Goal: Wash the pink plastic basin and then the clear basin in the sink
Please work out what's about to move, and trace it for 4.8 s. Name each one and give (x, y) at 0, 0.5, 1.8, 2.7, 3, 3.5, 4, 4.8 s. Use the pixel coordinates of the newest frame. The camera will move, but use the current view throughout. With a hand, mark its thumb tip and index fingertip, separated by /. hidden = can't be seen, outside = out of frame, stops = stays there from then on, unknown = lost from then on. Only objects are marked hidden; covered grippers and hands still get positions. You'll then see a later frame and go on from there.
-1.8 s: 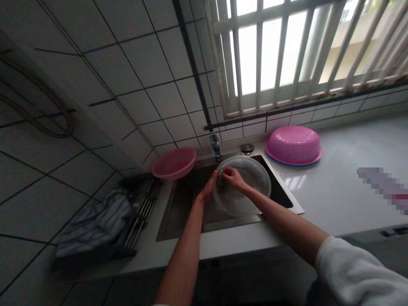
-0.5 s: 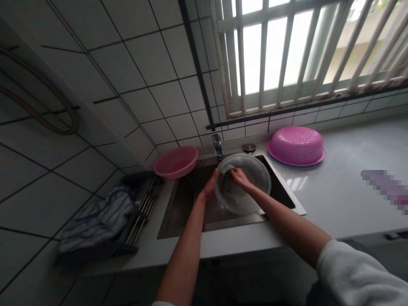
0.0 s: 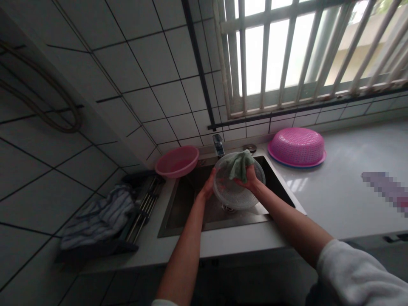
green dishcloth: (241, 166) (222, 187) (227, 177) (222, 186) (222, 184) (225, 179) (229, 173) (221, 189)
right hand: (241, 157)/(233, 165) (223, 186)/(222, 185) (229, 175)/(226, 176) (223, 188)/(222, 187) (224, 187)/(223, 186) (223, 176)/(223, 178) (228, 170)/(227, 173) (218, 186)/(221, 188)

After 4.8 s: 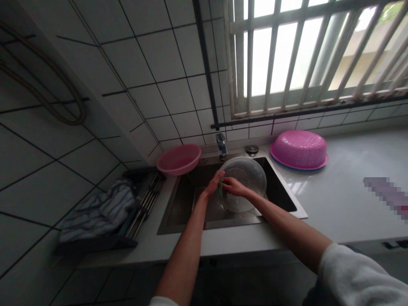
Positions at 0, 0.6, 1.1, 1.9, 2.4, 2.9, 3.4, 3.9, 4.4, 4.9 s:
green dishcloth: (222, 189) (223, 187) (223, 188) (231, 174) (224, 184) (223, 193) (224, 195) (224, 196) (224, 196) (221, 191)
right hand: (220, 185)/(222, 187) (223, 181)/(224, 183) (221, 182)/(223, 185) (232, 167)/(233, 171) (224, 178)/(226, 181) (219, 189)/(220, 190) (222, 194)/(221, 193) (224, 196)/(222, 196) (223, 198)/(224, 198) (221, 193)/(224, 194)

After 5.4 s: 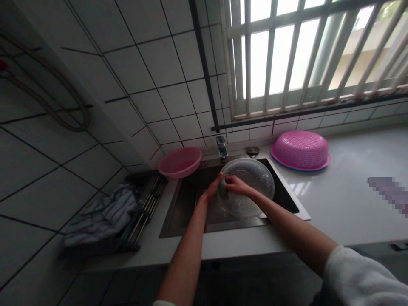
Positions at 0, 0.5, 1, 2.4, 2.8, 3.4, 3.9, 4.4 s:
green dishcloth: (222, 186) (226, 178) (229, 173) hidden (231, 178) (230, 180) (224, 181) (222, 193)
left hand: (221, 172)/(230, 176) (221, 173)/(231, 181) (222, 173)/(232, 179) (221, 172)/(228, 173) (223, 173)/(231, 175) (227, 179)/(230, 179) (223, 173)/(230, 178) (219, 171)/(227, 173)
right hand: (224, 187)/(225, 188) (223, 180)/(225, 182) (228, 172)/(229, 175) unknown

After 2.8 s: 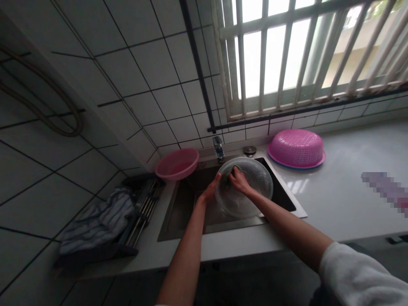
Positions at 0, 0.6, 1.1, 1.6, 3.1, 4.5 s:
green dishcloth: (229, 178) (228, 180) (222, 182) (221, 194) (229, 184) (220, 188)
right hand: (228, 174)/(228, 174) (226, 173)/(226, 176) (222, 179)/(223, 181) (221, 191)/(222, 192) (226, 181)/(226, 180) (219, 185)/(222, 188)

